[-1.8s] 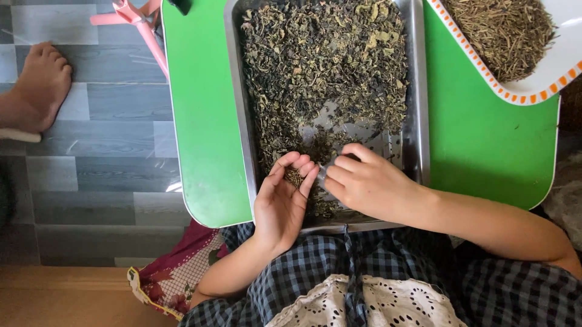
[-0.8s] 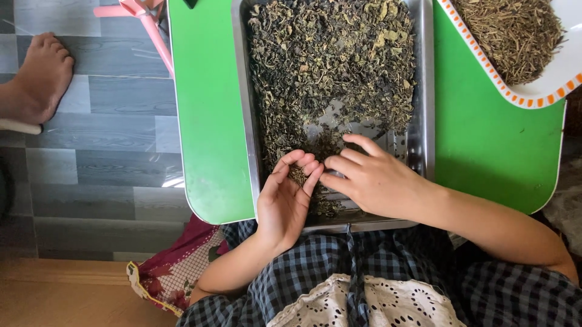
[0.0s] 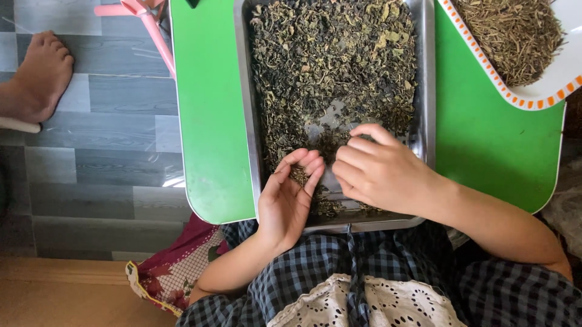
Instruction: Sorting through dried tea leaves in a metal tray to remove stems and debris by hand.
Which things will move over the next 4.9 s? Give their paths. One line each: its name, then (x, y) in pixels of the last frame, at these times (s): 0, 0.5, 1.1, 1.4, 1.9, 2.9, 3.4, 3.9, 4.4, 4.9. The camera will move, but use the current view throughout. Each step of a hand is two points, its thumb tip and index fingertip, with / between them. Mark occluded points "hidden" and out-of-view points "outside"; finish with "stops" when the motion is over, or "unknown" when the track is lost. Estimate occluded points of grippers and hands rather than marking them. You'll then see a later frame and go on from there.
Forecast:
dried tea leaf with stem: hidden hidden hidden hidden hidden hidden hidden (354, 198) (351, 205) (355, 212)
left hand: (286, 167)/(304, 151) (293, 166)/(317, 152) (286, 167)/(307, 150) (285, 167)/(305, 151) (285, 167)/(306, 151) (289, 165)/(309, 150) (283, 163)/(296, 165) (337, 186)/(353, 187) (348, 202)/(351, 194) (353, 211)/(351, 209)
right hand: (337, 174)/(338, 168) (374, 192)/(362, 188) (371, 183)/(369, 178) (352, 189)/(351, 185) (347, 173)/(343, 171) (324, 172)/(322, 170) (335, 179)/(337, 179) (359, 201)/(361, 193) (360, 206)/(357, 200) (352, 213)/(357, 205)

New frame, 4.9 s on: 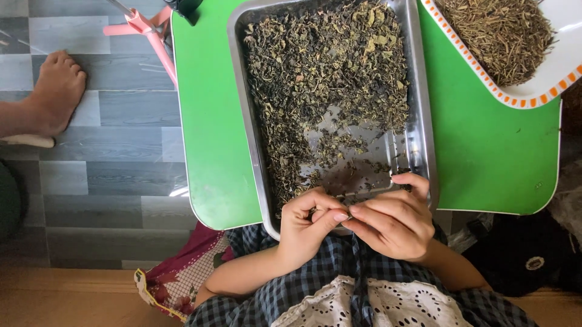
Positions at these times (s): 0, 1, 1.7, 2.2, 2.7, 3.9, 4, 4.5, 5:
right hand: (346, 216)/(350, 207) (362, 209)/(352, 203) (356, 211)/(352, 203) (357, 212)/(353, 207) (358, 211)/(352, 207) (363, 205)/(352, 200) (356, 214)/(351, 212) (359, 213)/(356, 204) (362, 223)/(352, 212)

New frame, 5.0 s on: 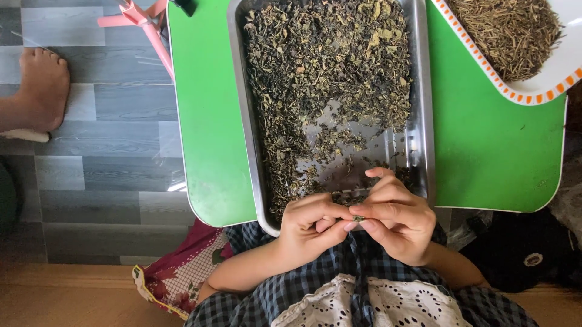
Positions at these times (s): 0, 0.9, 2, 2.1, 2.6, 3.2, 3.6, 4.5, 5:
small bunch of brown tea stems: hidden hidden hidden hidden hidden hidden (310, 183) (317, 189) (316, 197)
left hand: (354, 221)/(356, 217) (350, 211)/(350, 212) (349, 225)/(352, 234) (349, 226)/(350, 235) (347, 218)/(344, 219) (315, 182)/(320, 204) (306, 172)/(317, 181) (283, 164)/(332, 149) (289, 171)/(340, 154)
right hand: (363, 221)/(353, 209) (359, 210)/(358, 204) (362, 220)/(360, 218) (362, 220)/(360, 217) (368, 202)/(366, 194) (395, 232)/(400, 242) (400, 271)/(397, 253) (396, 200)/(385, 199) (334, 241)/(312, 206)

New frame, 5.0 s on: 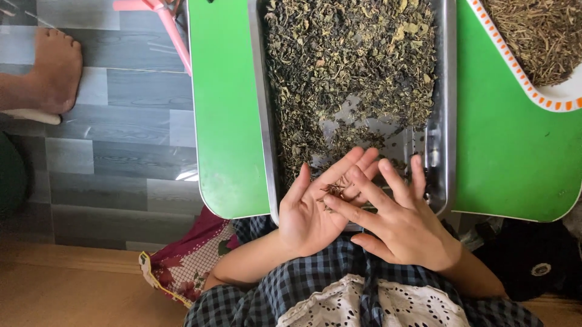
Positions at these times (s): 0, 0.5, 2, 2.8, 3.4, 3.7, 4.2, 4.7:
small bunch of brown tea stems: (334, 193) (332, 199) (309, 187) (299, 180) (304, 181) (307, 183) (316, 184) (320, 184)
left hand: (307, 165)/(360, 151) (309, 167)/(360, 154) (301, 156)/(329, 144) (284, 156)/(314, 140) (290, 157)/(320, 143) (295, 158)/(324, 145) (305, 160)/(337, 144) (312, 159)/(342, 147)
right hand: (348, 239)/(328, 202) (425, 188)/(422, 168) (351, 174)/(349, 170) (377, 158)/(364, 156) (388, 143)/(377, 138) (384, 142)/(383, 141) (377, 143)/(372, 136) (360, 153)/(358, 157)

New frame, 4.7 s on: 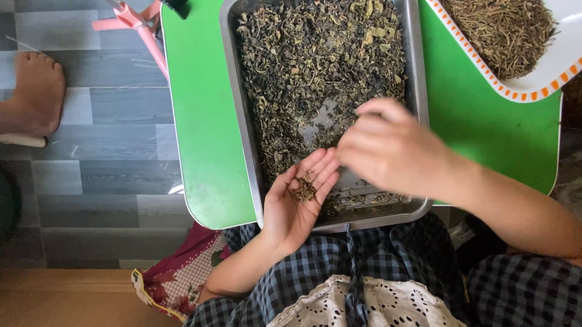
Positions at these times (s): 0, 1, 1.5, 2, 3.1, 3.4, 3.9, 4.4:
left hand: (295, 165)/(324, 151) (289, 164)/(315, 148) (289, 166)/(314, 145) (287, 166)/(312, 145) (292, 164)/(316, 147) (286, 166)/(309, 145) (286, 165)/(311, 146) (291, 165)/(316, 146)
right hand: (340, 156)/(339, 160) (363, 144)/(358, 142) (353, 142)/(350, 140) (351, 161)/(349, 159) (345, 159)/(334, 155) (363, 161)/(355, 159) (355, 161)/(352, 161) (351, 163)/(352, 158)

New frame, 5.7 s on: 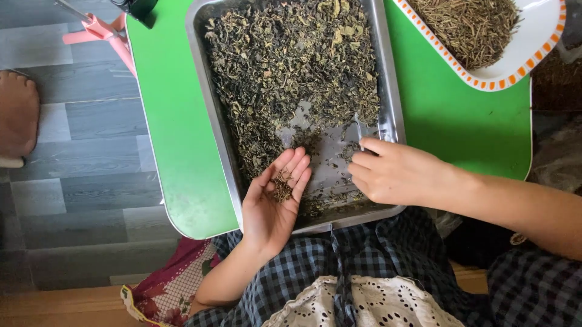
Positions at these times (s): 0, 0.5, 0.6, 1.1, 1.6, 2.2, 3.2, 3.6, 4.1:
small bunch of brown tea stems: (281, 189) (300, 197) (291, 194) (271, 187) (270, 186) (271, 187) (289, 193) (281, 191) (279, 191)
left hand: (269, 170)/(292, 150) (292, 176)/(320, 160) (281, 173)/(308, 156) (257, 168)/(279, 147) (255, 170)/(277, 148) (256, 170)/(277, 149) (278, 173)/(304, 154) (268, 172)/(293, 152) (268, 172)/(291, 153)
right hand: (363, 170)/(364, 174) (344, 186)/(337, 188) (383, 178)/(362, 179) (368, 189)/(341, 193) (343, 197)/(335, 197) (345, 160)/(340, 157) (330, 184)/(331, 183) (340, 178)/(338, 178) (339, 164)/(338, 164)

